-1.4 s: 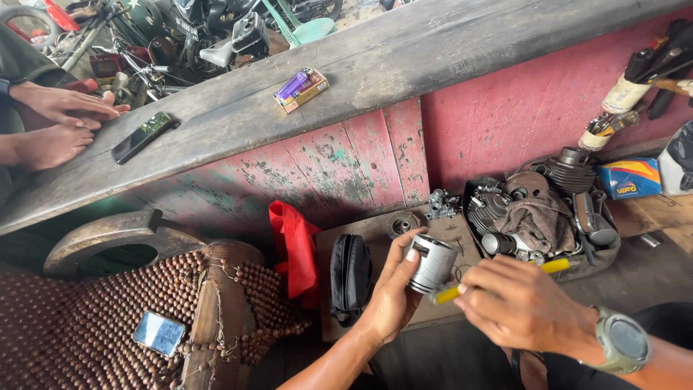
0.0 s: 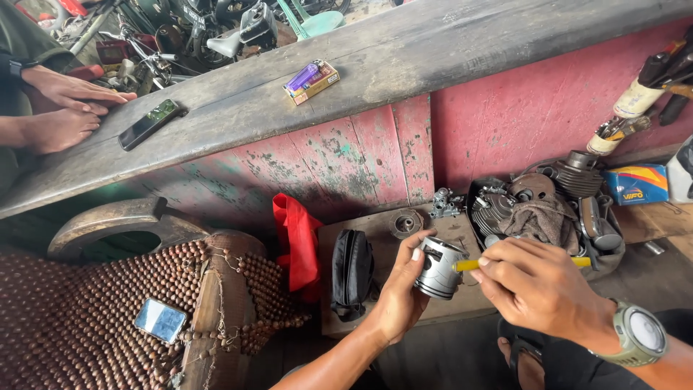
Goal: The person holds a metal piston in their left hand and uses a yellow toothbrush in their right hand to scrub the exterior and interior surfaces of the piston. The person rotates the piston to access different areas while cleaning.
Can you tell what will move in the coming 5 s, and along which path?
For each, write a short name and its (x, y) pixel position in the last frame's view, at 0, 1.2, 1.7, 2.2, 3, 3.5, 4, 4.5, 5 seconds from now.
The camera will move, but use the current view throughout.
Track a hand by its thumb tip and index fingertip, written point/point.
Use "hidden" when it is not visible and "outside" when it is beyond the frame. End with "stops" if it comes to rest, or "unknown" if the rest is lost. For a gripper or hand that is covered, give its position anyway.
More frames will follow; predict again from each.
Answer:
yellow toothbrush: (520, 263) (521, 261) (508, 277) (498, 291) (500, 290) (500, 290) (510, 276) (517, 267) (515, 269)
right hand: (476, 270)/(496, 277) (479, 267)/(500, 276) (465, 287)/(492, 296) (456, 304)/(477, 305) (456, 303)/(483, 308) (455, 302)/(477, 303) (465, 288)/(493, 293) (474, 274)/(493, 277) (472, 277)/(493, 280)

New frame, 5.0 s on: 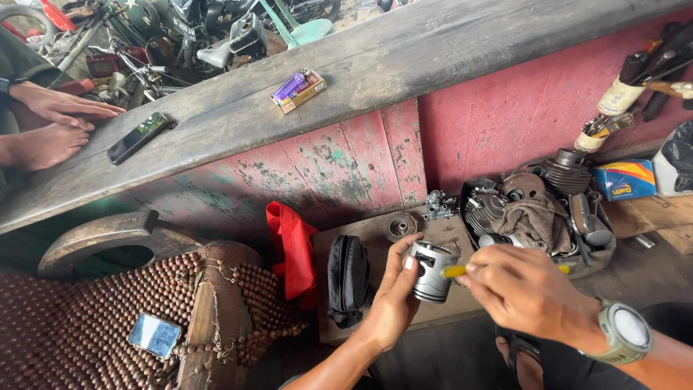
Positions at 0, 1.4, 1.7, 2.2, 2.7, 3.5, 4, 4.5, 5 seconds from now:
yellow toothbrush: (505, 270) (488, 296) (502, 274) (490, 289) (497, 280) (500, 268) (507, 260) (501, 275) (489, 295)
left hand: (413, 260)/(423, 239) (404, 252)/(416, 231) (410, 258)/(418, 236) (399, 254)/(411, 233) (408, 262)/(416, 235) (406, 263)/(416, 234) (410, 265)/(416, 235) (415, 264)/(419, 238) (412, 259)/(419, 233)
right hand: (463, 280)/(484, 282) (444, 310)/(461, 309) (458, 284)/(486, 292) (445, 305)/(465, 302) (450, 296)/(471, 297) (457, 282)/(484, 286) (466, 268)/(488, 274) (456, 288)/(482, 290) (445, 310)/(461, 307)

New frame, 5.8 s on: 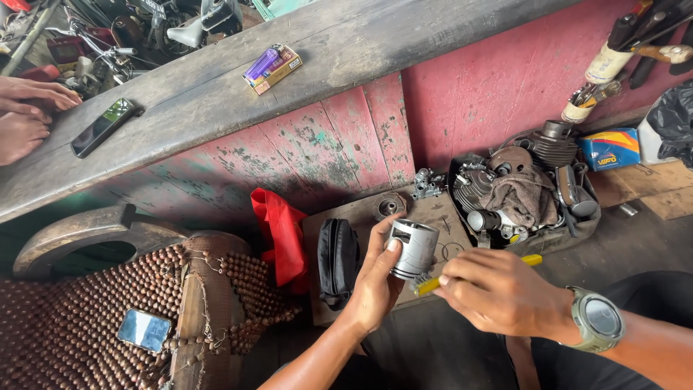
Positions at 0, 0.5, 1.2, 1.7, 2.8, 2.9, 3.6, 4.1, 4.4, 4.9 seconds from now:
yellow toothbrush: (478, 274) (480, 266) (479, 271) (478, 275) (491, 253) (476, 277) (495, 245) (480, 269) (495, 249) (483, 267)
right hand: (434, 289)/(452, 287) (436, 286)/(458, 285) (435, 291)/(457, 286) (435, 293)/(453, 292) (449, 267)/(479, 272) (434, 293)/(453, 291) (452, 257)/(479, 263) (438, 285)/(462, 286) (454, 258)/(475, 264) (439, 285)/(463, 283)

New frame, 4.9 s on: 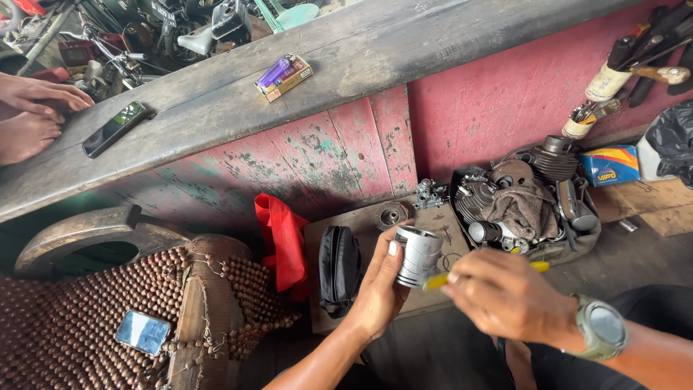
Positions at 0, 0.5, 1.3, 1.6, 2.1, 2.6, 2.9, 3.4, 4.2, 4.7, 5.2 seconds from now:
yellow toothbrush: (486, 274) (481, 284) (480, 286) (490, 266) (484, 271) (499, 254) (490, 270) (500, 241) (501, 236) (485, 263) (486, 264)
left hand: (396, 245)/(413, 225) (395, 246)/(412, 222) (399, 249)/(415, 230) (397, 246)/(414, 235) (392, 244)/(411, 226) (399, 244)/(421, 236) (397, 247)/(412, 240) (404, 250)/(408, 245) (399, 248)/(408, 245) (400, 244)/(410, 246) (402, 244)/(412, 250)
right hand: (443, 291)/(467, 289) (437, 301)/(454, 297) (439, 303)/(453, 301) (448, 282)/(473, 285) (443, 292)/(454, 285) (456, 270)/(473, 267) (444, 293)/(461, 288) (456, 265)/(468, 260) (458, 261)/(471, 258) (443, 295)/(461, 293) (446, 295)/(462, 295)

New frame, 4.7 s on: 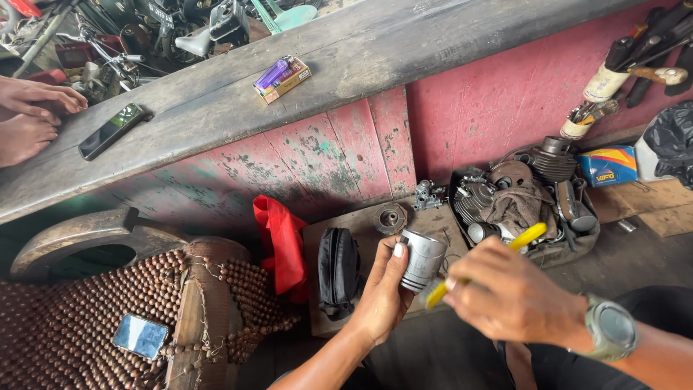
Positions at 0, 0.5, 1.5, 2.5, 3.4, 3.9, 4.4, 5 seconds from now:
yellow toothbrush: (485, 265) (486, 266) (496, 250) (497, 251) (506, 237) (498, 253) (487, 267) (508, 240)
left hand: (400, 247)/(409, 249) (401, 246)/(411, 253) (392, 243)/(413, 249) (394, 246)/(414, 252) (395, 251)/(416, 251) (394, 248)/(420, 250) (392, 244)/(422, 245) (387, 243)/(431, 250)
right hand: (443, 298)/(461, 297) (446, 298)/(462, 298) (450, 279)/(474, 281) (449, 279)/(471, 282) (460, 260)/(475, 260) (450, 282)/(470, 282) (446, 292)/(460, 297) (458, 261)/(474, 261)

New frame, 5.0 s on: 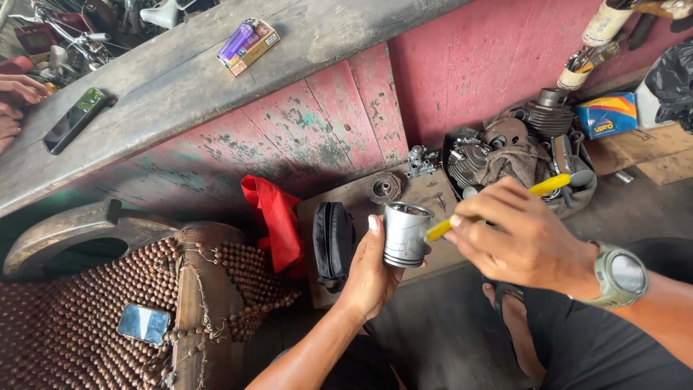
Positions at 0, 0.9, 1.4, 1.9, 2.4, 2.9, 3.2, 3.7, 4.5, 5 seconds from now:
yellow toothbrush: (497, 207) (513, 179) (509, 176) (498, 176) (488, 181) (502, 189) (511, 201) (469, 227) (493, 221) (525, 214)
left hand: (374, 218)/(420, 221) (434, 266)/(410, 212) (433, 262)/(404, 208) (429, 260)/(400, 207) (427, 253)/(397, 206) (429, 251)/(392, 207) (433, 251)/(392, 209) (438, 257)/(397, 215) (438, 255)/(398, 222) (436, 256)/(411, 214)
right hand: (446, 232)/(462, 231) (477, 195)/(483, 191) (492, 183)/(473, 179) (492, 184)/(481, 163) (511, 186)/(483, 173) (503, 202)/(531, 169) (521, 205)/(528, 185) (474, 239)/(478, 222) (494, 233)/(509, 220) (536, 224)/(544, 209)

